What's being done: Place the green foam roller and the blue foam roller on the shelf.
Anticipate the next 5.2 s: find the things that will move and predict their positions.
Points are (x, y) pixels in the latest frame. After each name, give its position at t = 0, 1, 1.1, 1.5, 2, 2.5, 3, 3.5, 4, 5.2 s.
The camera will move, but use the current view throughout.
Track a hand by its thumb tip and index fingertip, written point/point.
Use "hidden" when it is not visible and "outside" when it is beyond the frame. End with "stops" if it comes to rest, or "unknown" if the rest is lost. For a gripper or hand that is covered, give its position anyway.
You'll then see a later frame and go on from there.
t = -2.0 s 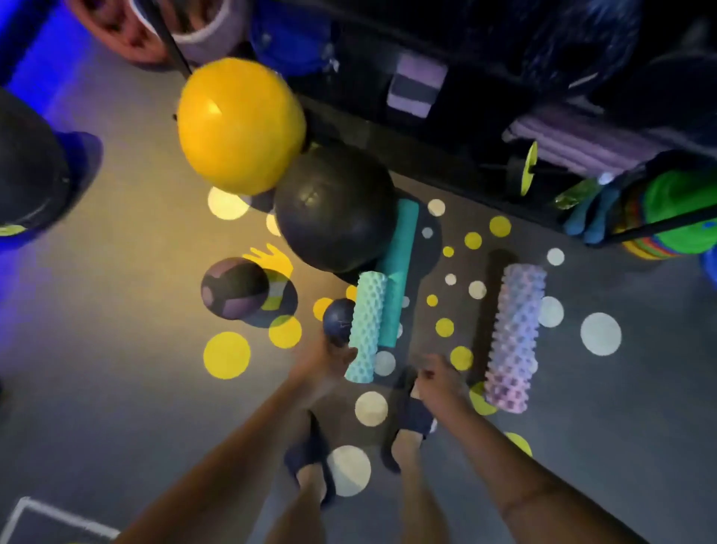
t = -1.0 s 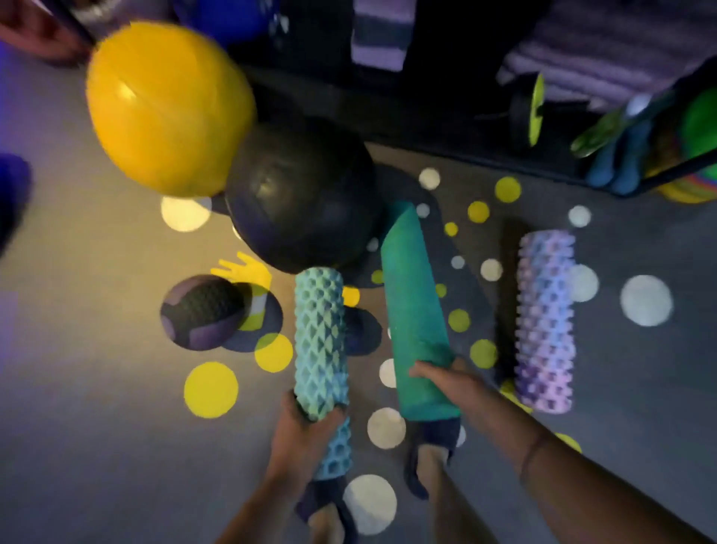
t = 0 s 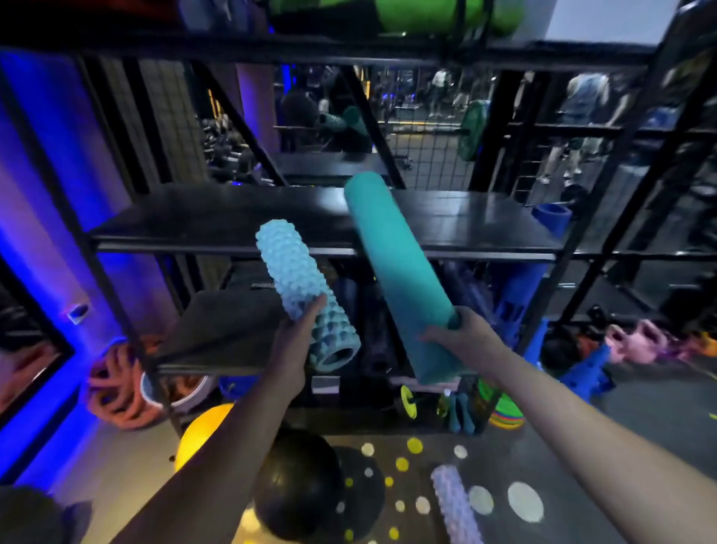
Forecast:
light blue knobby foam roller: (307, 294) (450, 217) (449, 215) (471, 208) (457, 208) stops
smooth green foam roller: (402, 275) (508, 213) (505, 213) (504, 212) (496, 206) hidden hidden hidden hidden (505, 208)
pink and purple knobby foam roller: (457, 510) (457, 510) (457, 510) (457, 510) (457, 510) (457, 510) (457, 510) (445, 523) (389, 520) (355, 307)
small navy ball: outside outside outside outside outside outside outside outside outside (292, 353)
left hand: (330, 300)/(327, 309) (474, 217)/(464, 218) (475, 212)/(461, 215) (495, 201)/(472, 205) (473, 227)/(472, 223) (404, 420)/(400, 419) (396, 534)/(387, 528) outside outside (324, 338)/(275, 338)
right hand: (419, 339)/(437, 324) (513, 218)/(529, 205) (511, 218)/(527, 204) (511, 217)/(524, 204) (495, 209)/(512, 192) (451, 430)/(457, 423) outside/(479, 533) (437, 541)/(463, 539) (391, 542)/(406, 526) (390, 326)/(384, 283)

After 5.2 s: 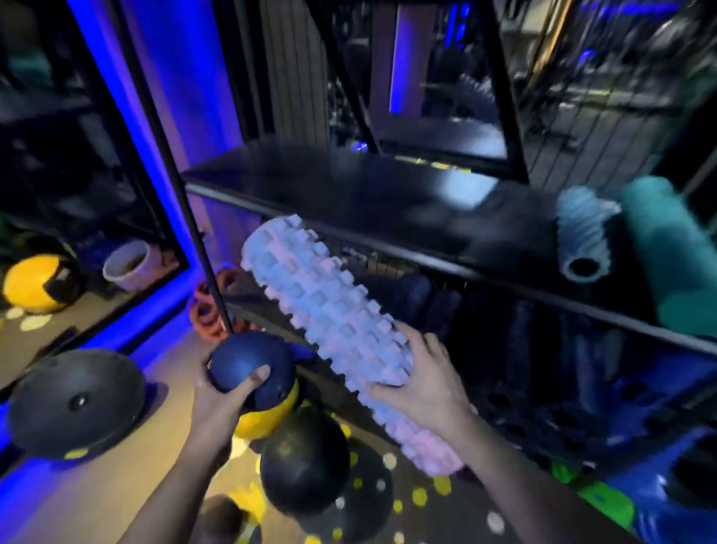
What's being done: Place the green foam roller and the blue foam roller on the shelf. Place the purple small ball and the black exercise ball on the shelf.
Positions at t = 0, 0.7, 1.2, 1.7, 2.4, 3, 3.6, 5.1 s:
pink and purple knobby foam roller: (347, 340) (491, 214) (526, 210) (521, 221) stops
small navy ball: (251, 370) (354, 211) (426, 192) (435, 205) (438, 201) (437, 195) stops
purple and black medicine ball: (215, 522) (215, 522) (215, 522) (215, 522) (215, 522) (215, 522) (215, 522) (114, 246)
left hand: (271, 374)/(232, 348) (367, 202)/(341, 178) (448, 194)/(433, 158) (454, 215)/(452, 176) (449, 200)/(434, 158) (195, 366)/(196, 354) (150, 484)/(143, 478) (123, 241)/(125, 236)
right hand: (369, 390)/(394, 323) (463, 193)/(516, 210) (512, 197)/(575, 188) (513, 203)/(537, 206) (536, 175)/(571, 169) (292, 368)/(307, 352) (221, 473)/(239, 464) (133, 237)/(173, 249)

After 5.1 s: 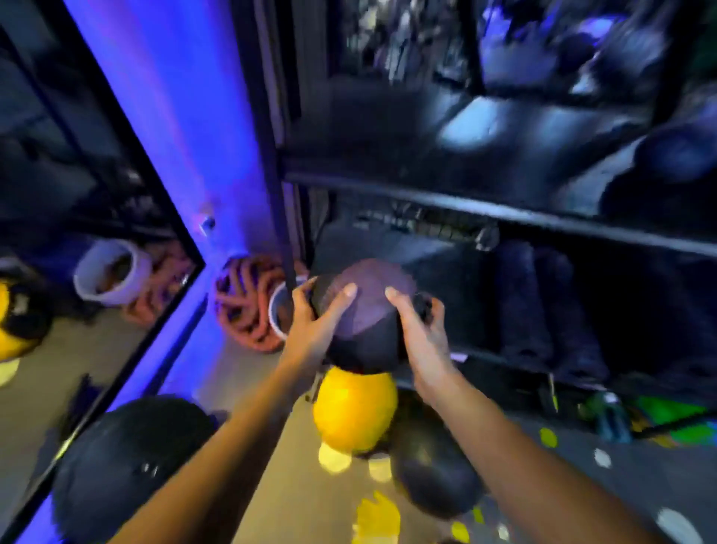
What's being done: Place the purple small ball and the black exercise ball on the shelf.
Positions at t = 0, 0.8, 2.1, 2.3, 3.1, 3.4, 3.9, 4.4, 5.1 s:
purple and black medicine ball: (367, 315) (637, 134) (645, 112) stops
left hand: (356, 300)/(332, 286) (621, 114)/(590, 130) (539, 153)/(548, 157) (528, 217)/(533, 216) (562, 199)/(571, 170) (574, 187)/(579, 156) (474, 342)/(476, 326) (421, 434)/(408, 431) (401, 439)/(389, 443)
right hand: (387, 294)/(407, 293) (643, 125)/(638, 134) (671, 185)/(675, 174) (623, 237)/(638, 227) (631, 184)/(659, 164) (641, 186)/(673, 162) (523, 342)/(527, 343) (477, 441)/(481, 456) (485, 454)/(489, 468)

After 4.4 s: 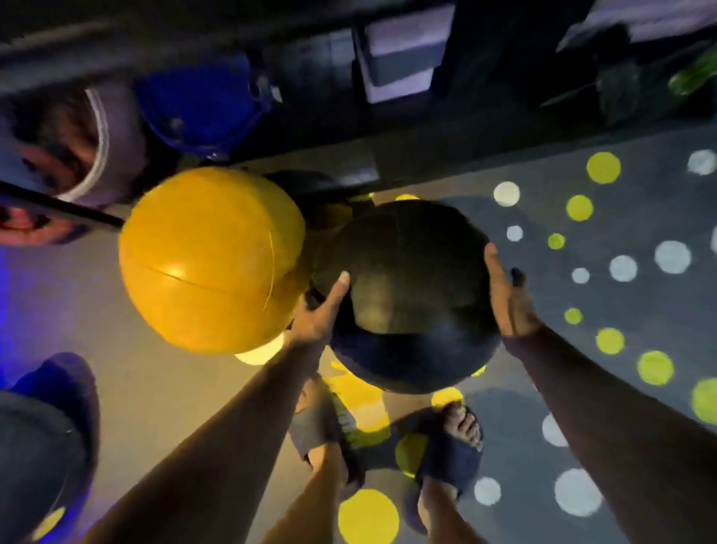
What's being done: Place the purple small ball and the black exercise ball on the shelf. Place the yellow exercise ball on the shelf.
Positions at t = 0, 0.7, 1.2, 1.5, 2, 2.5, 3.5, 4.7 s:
large black exercise ball: (408, 296) (412, 318) (407, 419) outside hidden hidden hidden hidden
large yellow exercise ball: (213, 259) (213, 259) (213, 259) (213, 259) (213, 259) (213, 259) (213, 259) (191, 252)
left hand: (350, 278)/(329, 277) (300, 315)/(290, 321) (272, 370)/(316, 370) unknown
right hand: (483, 241)/(493, 257) (509, 267)/(516, 283) (546, 347)/(499, 345) unknown

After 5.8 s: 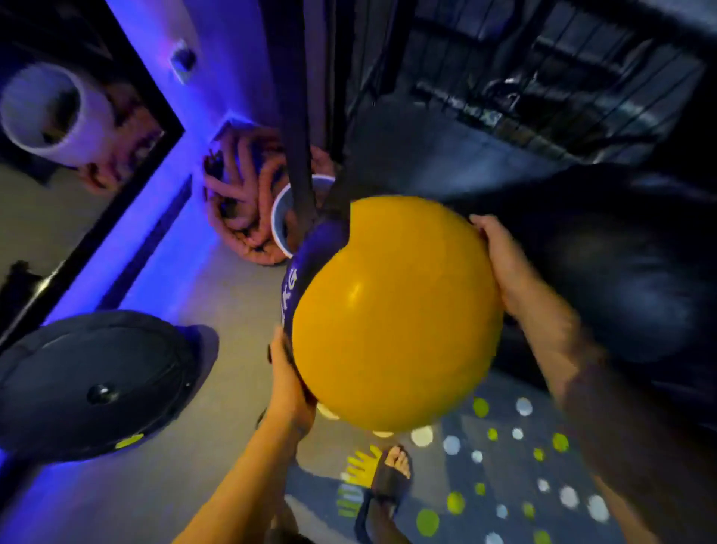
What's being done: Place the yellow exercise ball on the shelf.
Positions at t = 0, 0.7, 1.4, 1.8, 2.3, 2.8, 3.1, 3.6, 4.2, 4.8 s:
large yellow exercise ball: (392, 312) (427, 189) (428, 186) (434, 198) (434, 198) (434, 198) (438, 187) (422, 193) (420, 169) (417, 186)
left hand: (290, 322)/(321, 323) (415, 243)/(409, 194) (395, 246)/(404, 188) (597, 501)/(603, 414) outside (493, 313)/(461, 312) (418, 229)/(414, 255) (333, 220)/(382, 241) (374, 180)/(339, 135) (400, 115)/(346, 122)
right hand: (471, 216)/(459, 238) (447, 178)/(475, 147) (495, 279)/(534, 244) outside outside (690, 502)/(666, 477) (525, 256)/(515, 250) unknown

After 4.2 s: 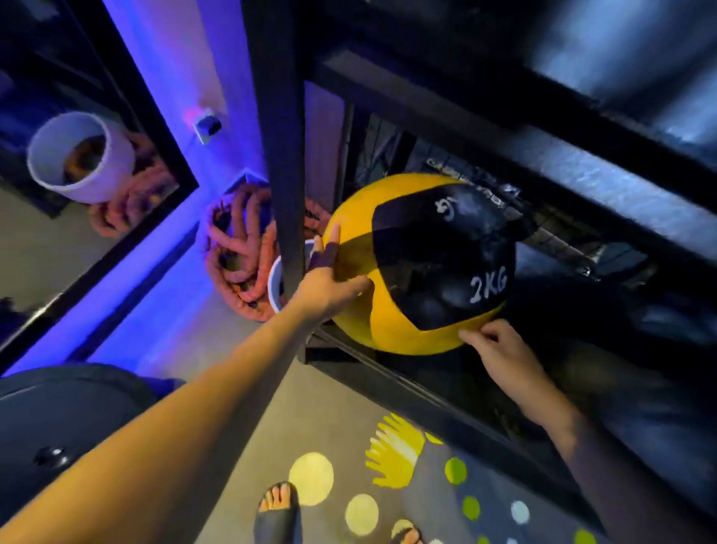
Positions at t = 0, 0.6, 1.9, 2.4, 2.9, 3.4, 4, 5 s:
large black exercise ball: (627, 393) (627, 393) (684, 434) (697, 427) (694, 413) (684, 404) (680, 419) (680, 365)
large yellow exercise ball: (420, 264) (416, 281) (427, 268) stops
left hand: (371, 280)/(341, 228) (401, 228)/(349, 217) (476, 391)/(483, 375) (545, 338)/(518, 345) (542, 315)/(547, 336) (580, 340)/(544, 310) (612, 296)/(584, 318) (632, 306)/(533, 274)
right hand: (463, 326)/(471, 341) (500, 244)/(493, 258) (631, 425)/outside (662, 409)/outside (712, 412)/outside outside outside outside

